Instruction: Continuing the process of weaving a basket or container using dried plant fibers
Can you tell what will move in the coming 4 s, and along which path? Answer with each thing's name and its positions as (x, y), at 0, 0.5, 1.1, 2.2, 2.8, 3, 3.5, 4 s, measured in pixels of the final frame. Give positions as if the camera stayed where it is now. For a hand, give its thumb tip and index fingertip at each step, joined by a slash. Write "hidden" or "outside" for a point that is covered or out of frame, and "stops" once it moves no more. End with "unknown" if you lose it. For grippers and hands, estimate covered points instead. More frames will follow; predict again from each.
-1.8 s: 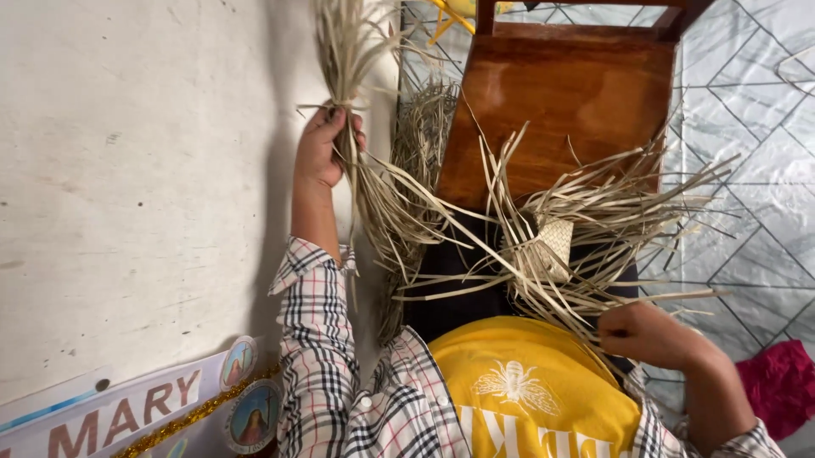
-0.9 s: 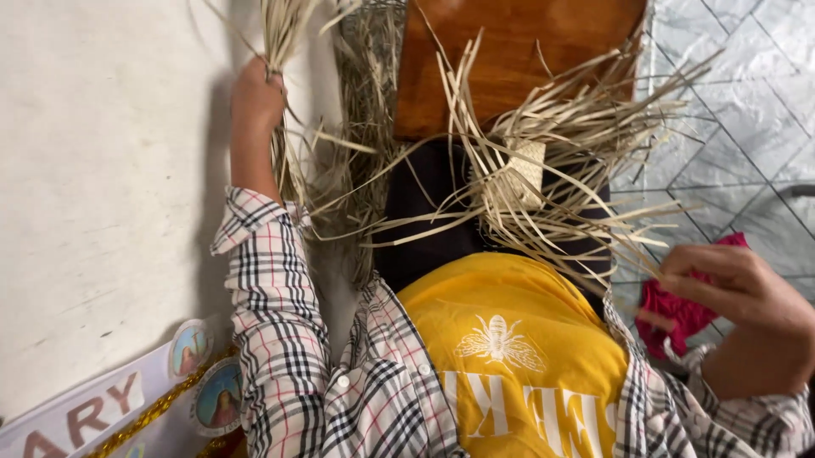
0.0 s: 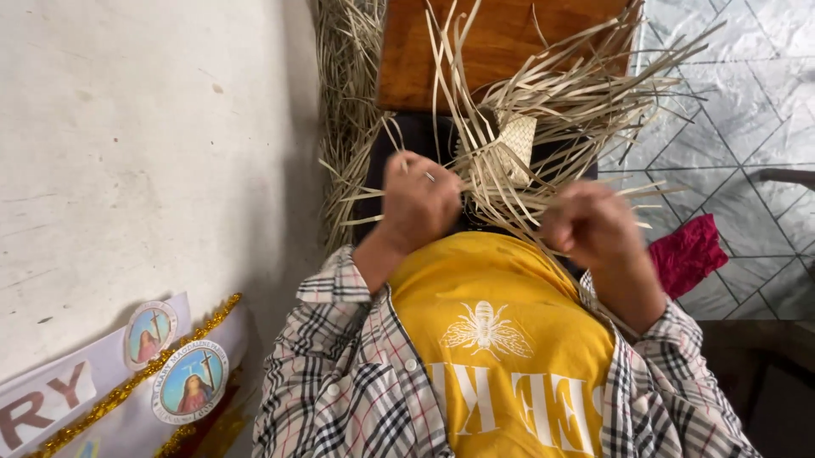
single dried fiber strip: (490, 197) (425, 96) (422, 80) (467, 151) (443, 120) (404, 140) (485, 169) (461, 168)
left hand: (456, 185)/(449, 182) (385, 156)/(397, 171) (414, 120)/(437, 128) (468, 154)/(465, 164) (364, 133)/(379, 114) (476, 157)/(484, 149) (462, 171)/(457, 186) (375, 181)/(377, 191)
right hand: (569, 213)/(563, 230) (609, 147)/(601, 145) (439, 153)/(425, 164) (479, 151)/(472, 143) (537, 130)/(531, 130) (502, 159)/(497, 161) (535, 157)/(526, 152) (576, 156)/(573, 161)

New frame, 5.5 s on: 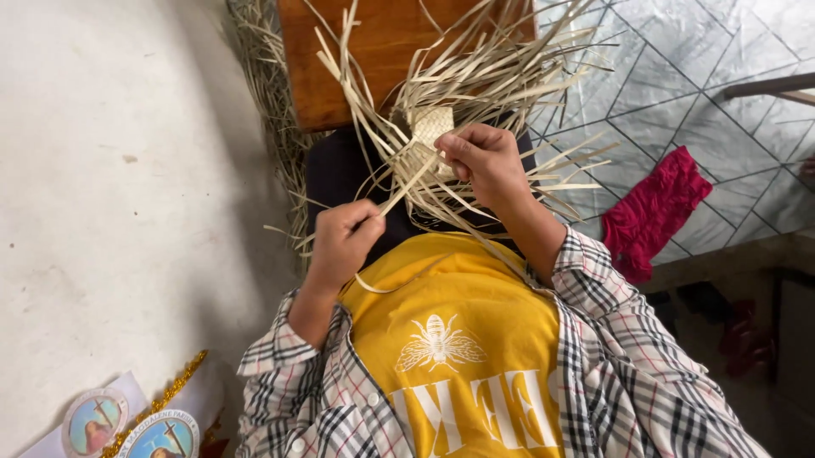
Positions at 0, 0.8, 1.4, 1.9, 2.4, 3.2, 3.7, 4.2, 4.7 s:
single dried fiber strip: (401, 192) (419, 163) (404, 173) (406, 216) (396, 189) (329, 142) (389, 149) (394, 152) (397, 157)
left hand: (382, 216)/(383, 235) (402, 180)/(397, 154) (398, 176)/(400, 177) (403, 221)/(399, 225) (324, 235)/(322, 233) (333, 162)/(333, 164) (384, 158)/(386, 144) (394, 152)/(390, 172) (392, 154)/(388, 175)
right hand: (442, 135)/(447, 154) (457, 127)/(467, 141) (411, 177)/(417, 176) (420, 201)/(418, 207) (498, 120)/(498, 127) (426, 154)/(430, 154) (423, 162)/(425, 159) (413, 168)/(416, 166) (411, 173)/(411, 170)

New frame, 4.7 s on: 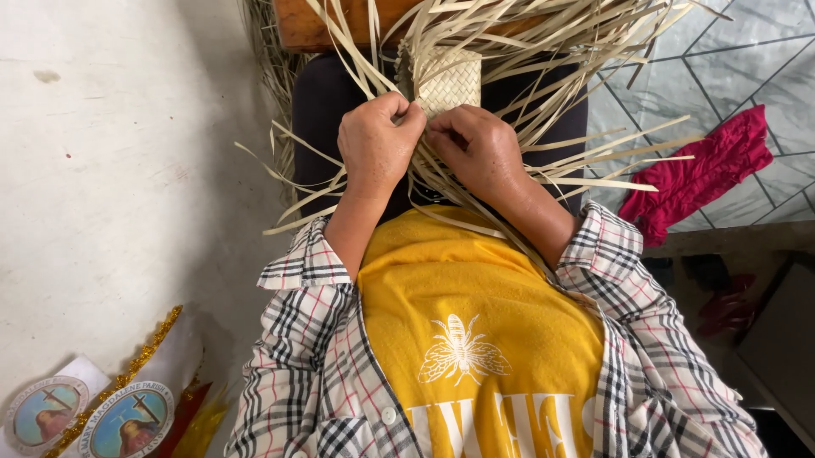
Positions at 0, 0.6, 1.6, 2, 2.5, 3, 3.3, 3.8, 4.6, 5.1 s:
partly woven fiber basket: (444, 89) (445, 89) (446, 102) (455, 81) (449, 85) (447, 89) (448, 90) (446, 96) (448, 102) (458, 103)
single dried fiber strip: (418, 108) (409, 109) (395, 117) (366, 98) (421, 105) (416, 109) (420, 109) (421, 105) (438, 91) (491, 113)
left hand: (411, 103)/(404, 134) (394, 101)/(398, 108) (383, 128)/(386, 124) (363, 112)/(358, 112) (419, 110)/(407, 122) (410, 114)/(401, 124) (413, 115)/(407, 119) (419, 108)/(413, 107) (429, 101)/(422, 94) (435, 96)/(418, 99)
right hand: (433, 133)/(434, 129) (432, 133)/(435, 129) (466, 89)/(455, 92) (437, 127)/(419, 112) (444, 121)/(442, 114) (443, 127)/(440, 119) (444, 129)/(439, 119) (450, 122)/(442, 110) (464, 89)/(466, 90) (571, 134)/(593, 141)

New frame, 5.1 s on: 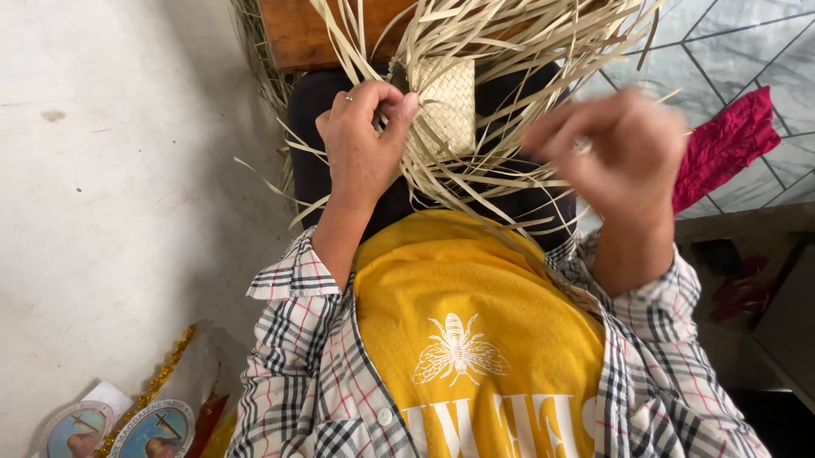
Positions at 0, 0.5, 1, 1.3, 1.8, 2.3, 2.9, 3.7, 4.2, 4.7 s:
partly woven fiber basket: (441, 107) (441, 103) (444, 110) (444, 117) (438, 135) (436, 138) (434, 141) (429, 119) (421, 115) (421, 125)
single dried fiber strip: (471, 114) (434, 151) (429, 125) (413, 118) (405, 137) (403, 140) (407, 137) (409, 134) (410, 131) (404, 129)
left hand: (418, 102)/(402, 106) (417, 116)/(402, 87) (422, 137)/(415, 134) (408, 127)/(404, 122) (405, 145)/(397, 156) (403, 146)/(396, 154) (405, 145)/(397, 152) (411, 144)/(394, 157) (416, 140)/(399, 156) (406, 136)/(395, 149)
right hand: (550, 130)/(570, 137) (452, 162)/(460, 156) (469, 88)/(468, 92) (437, 100)/(453, 59) (433, 141)/(450, 83) (429, 144)/(448, 88) (436, 149)/(437, 92) (429, 129)/(427, 120) (427, 126)/(430, 128) (431, 122)/(427, 116)

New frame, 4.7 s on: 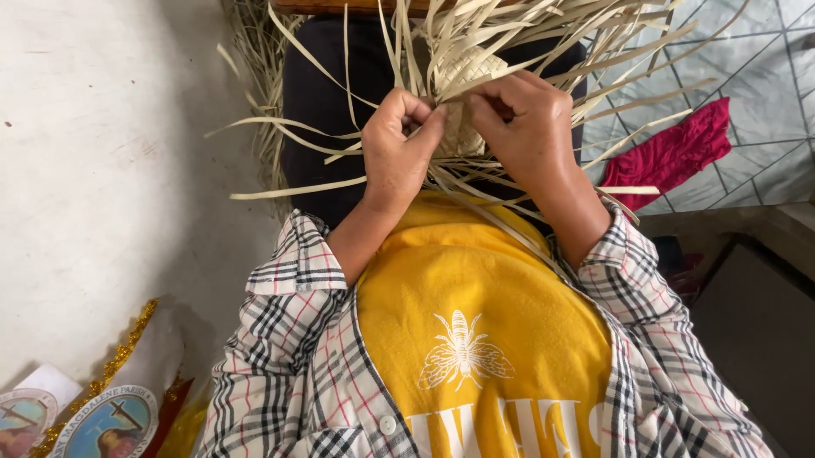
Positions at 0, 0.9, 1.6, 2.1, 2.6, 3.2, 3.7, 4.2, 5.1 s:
single dried fiber strip: (443, 103) (439, 108) (430, 108) (430, 108) (434, 109) (426, 110) (426, 107) (435, 111) (429, 115)
left hand: (444, 112)/(431, 125) (437, 119)/(427, 131) (432, 122)/(426, 124) (431, 122)/(422, 130) (438, 125)/(430, 130) (427, 120)/(420, 127) (428, 120)/(422, 128) (438, 121)/(419, 135) (432, 127)/(432, 105)
right hand: (475, 100)/(473, 92) (483, 94)/(499, 56) (483, 97)/(498, 52) (491, 97)/(501, 55) (475, 104)/(494, 55) (476, 101)/(497, 58) (479, 101)/(500, 57) (475, 120)/(498, 65) (476, 121)/(497, 63)

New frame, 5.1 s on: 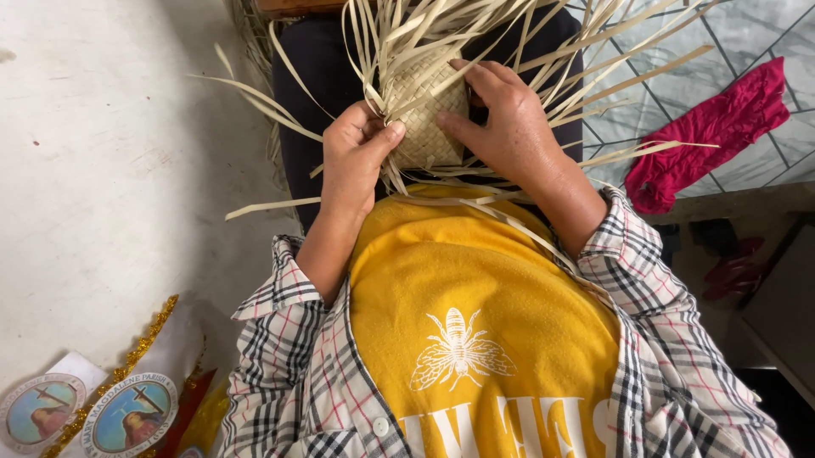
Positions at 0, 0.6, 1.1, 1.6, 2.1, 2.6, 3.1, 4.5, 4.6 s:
partly woven fiber basket: (425, 109) (425, 105) (430, 104) (428, 116) (423, 110) (422, 115) (422, 115) (449, 66) (452, 64)
single dried fiber strip: (395, 118) (409, 121) (411, 122) (435, 79) (390, 105) (379, 127) (361, 145) (419, 43) (431, 53)
left hand: (399, 131)/(397, 109) (411, 131)/(404, 129) (421, 129)/(411, 130) (409, 122)/(404, 135) (371, 129)/(365, 111) (351, 141)/(356, 136) (336, 168)/(339, 173) (410, 37)/(414, 43) (418, 41)/(421, 46)
right hand: (442, 121)/(458, 60) (440, 121)/(428, 97) (425, 119)/(436, 123) (490, 58)/(491, 56) (485, 35)/(493, 22) outside outside (425, 112)/(415, 77) (426, 112)/(418, 83)

